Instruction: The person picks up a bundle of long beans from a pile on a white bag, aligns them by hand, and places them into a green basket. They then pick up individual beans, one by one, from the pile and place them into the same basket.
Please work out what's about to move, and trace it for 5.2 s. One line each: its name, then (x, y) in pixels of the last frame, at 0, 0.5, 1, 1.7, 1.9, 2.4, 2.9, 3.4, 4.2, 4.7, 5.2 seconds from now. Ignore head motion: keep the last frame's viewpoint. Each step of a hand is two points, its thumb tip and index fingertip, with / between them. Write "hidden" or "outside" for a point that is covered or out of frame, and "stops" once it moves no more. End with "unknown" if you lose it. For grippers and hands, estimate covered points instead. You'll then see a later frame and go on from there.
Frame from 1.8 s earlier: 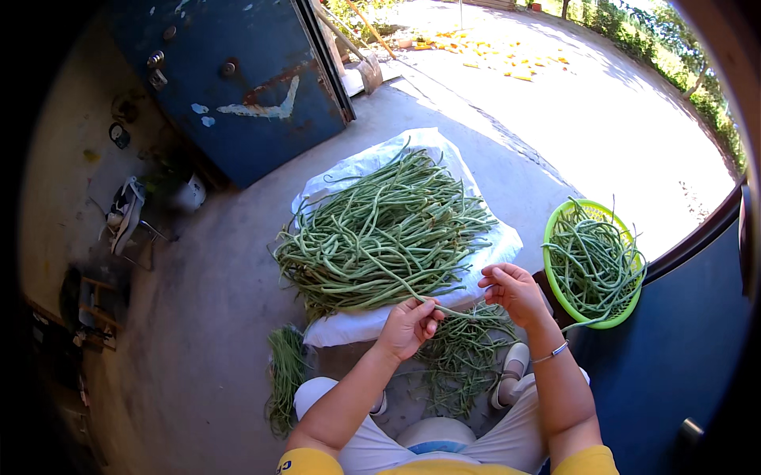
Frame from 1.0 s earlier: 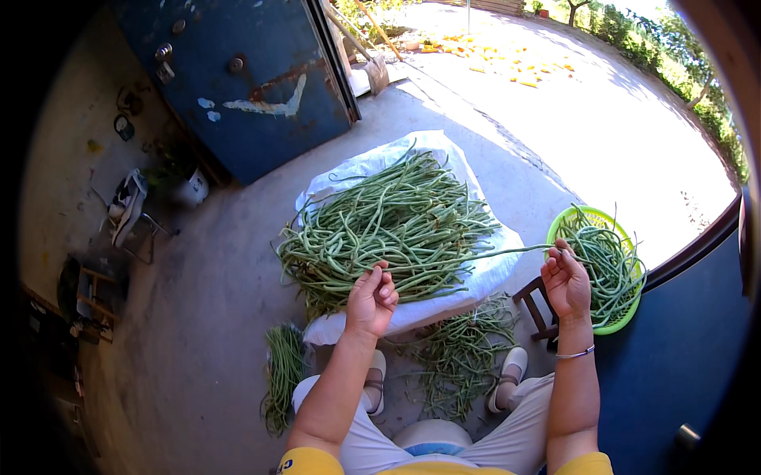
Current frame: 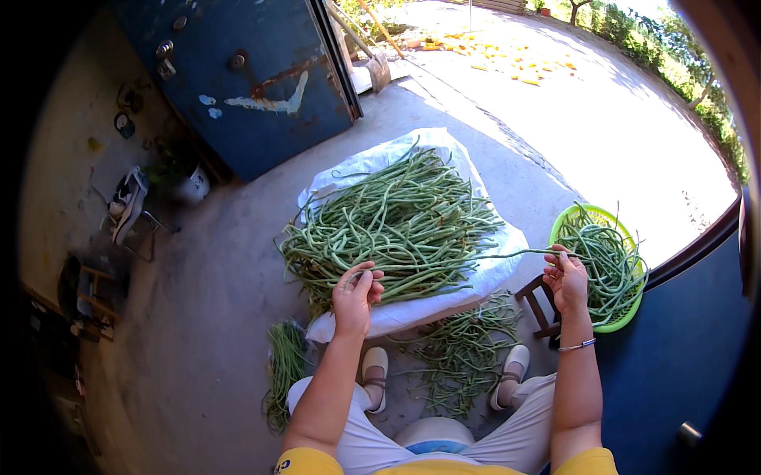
long green bean: (478, 256) (486, 254) (470, 296) (424, 290) (420, 292) (443, 290) (418, 279) (412, 278) (435, 289) (456, 272) (457, 269)
left hand: (367, 272)/(370, 262) (388, 285)/(380, 290) (442, 297)/(442, 294) (406, 279)/(411, 280) (406, 279)/(409, 285) (434, 344)/(440, 338) (435, 279)/(447, 280) (433, 284)/(431, 286) (423, 281)/(432, 283) (376, 272)/(384, 267) (362, 273)/(369, 267)
right hand: (565, 251)/(557, 247) (560, 250)/(551, 247) (482, 293)/(480, 304) (445, 309)/(450, 305) (446, 306)/(450, 301) (465, 297)/(467, 289) (478, 294)/(471, 287) (470, 303)/(468, 294) (489, 286)/(478, 274) (521, 266)/(509, 266) (549, 258)/(539, 257)

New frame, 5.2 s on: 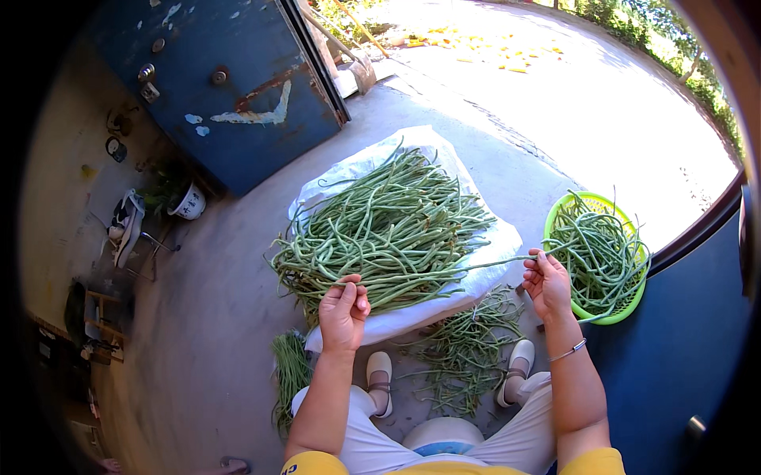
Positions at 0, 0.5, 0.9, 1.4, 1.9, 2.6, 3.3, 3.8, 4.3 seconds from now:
long green bean: (446, 272) (446, 272) (457, 276) (466, 270) (555, 242) (533, 267) (525, 252) (471, 309) (497, 283)
long green bean: hidden hidden hidden hidden hidden (401, 277) (414, 282) (423, 278) (400, 280)
left hand: (349, 284)/(356, 278) (354, 285)/(361, 280) (355, 285)/(368, 289) (389, 301)/(380, 295) (418, 363)/(429, 338) (408, 281)/(405, 270) (398, 267)/(406, 275) (451, 305)/(453, 300) (404, 282)/(410, 279)
right hand: (543, 252)/(532, 252) (547, 249)/(540, 252) (545, 249)/(537, 253) (553, 244)/(545, 248) (581, 234)/(574, 236) (550, 241)/(539, 245) (518, 253)/(512, 263) (470, 314)/(465, 330) (493, 285)/(481, 300)

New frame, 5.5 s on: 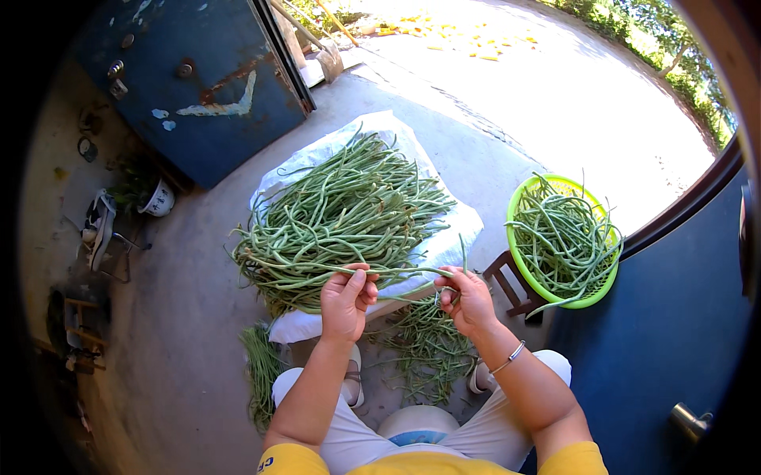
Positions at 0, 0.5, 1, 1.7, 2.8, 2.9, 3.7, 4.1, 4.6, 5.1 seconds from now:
long green bean: (464, 264) (461, 258) (454, 257) (490, 239) (493, 239) (493, 239) (494, 230) (465, 239) (467, 241) (440, 259)
long green bean: (369, 272) (375, 274) (366, 279) (388, 261) (414, 257) (414, 257) (472, 261) (463, 253) (465, 259) (443, 266)
long green bean: hidden hidden hidden hidden hidden hidden hidden (378, 298) (375, 296) (374, 267)
left hand: (360, 272)/(367, 268) (363, 275)/(369, 268) (365, 279)/(372, 271) (323, 273)/(329, 270) (330, 284)/(333, 279) (330, 285)/(333, 280) (376, 344)/(370, 336) (365, 321)/(358, 312) (364, 293)/(361, 286) (367, 275)/(366, 268)
right hand: (453, 269)/(444, 270) (447, 267)/(437, 261) (442, 264)/(431, 261) (483, 237)/(474, 241) (486, 233)/(474, 238) (486, 233)/(474, 239) (489, 230)/(476, 236) (462, 239)/(452, 247) (465, 240)/(455, 251) (424, 272)/(419, 266)

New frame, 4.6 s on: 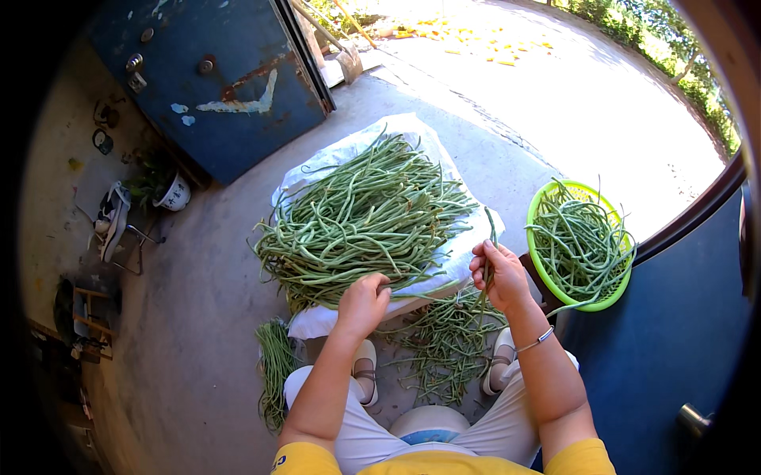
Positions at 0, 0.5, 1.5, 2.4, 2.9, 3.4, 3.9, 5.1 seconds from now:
long green bean: (491, 241) (465, 258) (510, 234) (502, 234) (475, 253) (437, 287) (446, 288) (446, 263)
long green bean: (489, 259) (467, 265) (506, 248) (499, 249) (473, 262) (441, 297) (449, 293) (442, 269)
long green bean: (398, 293) (401, 265) (418, 253) (438, 259) (428, 298) (411, 291) (419, 296) (431, 292)
left hand: (388, 290)/(385, 283) (393, 272)/(392, 265) (337, 262)/(349, 260) (410, 276)/(407, 268) (379, 269)/(383, 270) (364, 260)/(370, 268) (396, 280)/(398, 293) (417, 310)/(426, 319)
right hand: (489, 240)/(479, 251) (450, 270)/(445, 265) (500, 235)/(492, 238) (491, 242)/(481, 242) (468, 257)/(464, 261) (425, 299)/(422, 306) (435, 304)/(432, 307) (433, 275)/(436, 283)

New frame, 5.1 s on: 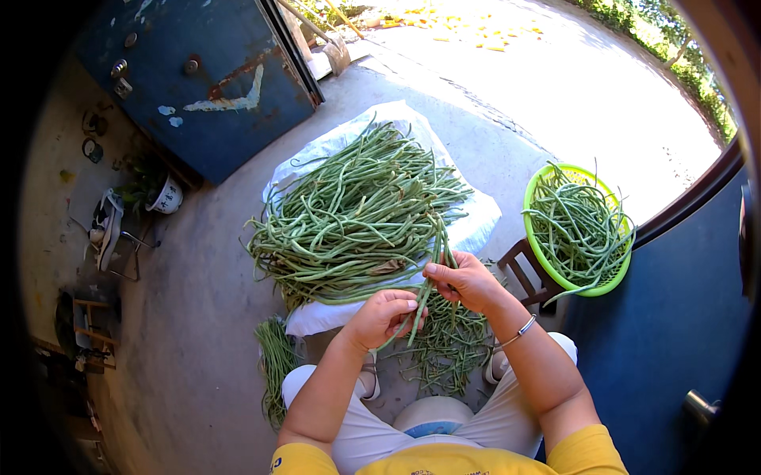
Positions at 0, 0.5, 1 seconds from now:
long green bean: (442, 252) (487, 229) (500, 230)
long green bean: (439, 259) (485, 237) (497, 239)
long green bean: (428, 283) (483, 244) (496, 245)
left hand: (414, 302)/(424, 311) (437, 331)/(438, 342) (383, 292)/(378, 286)
right hand: (429, 265)/(433, 273) (486, 220)/(478, 236) (500, 217)/(488, 225)

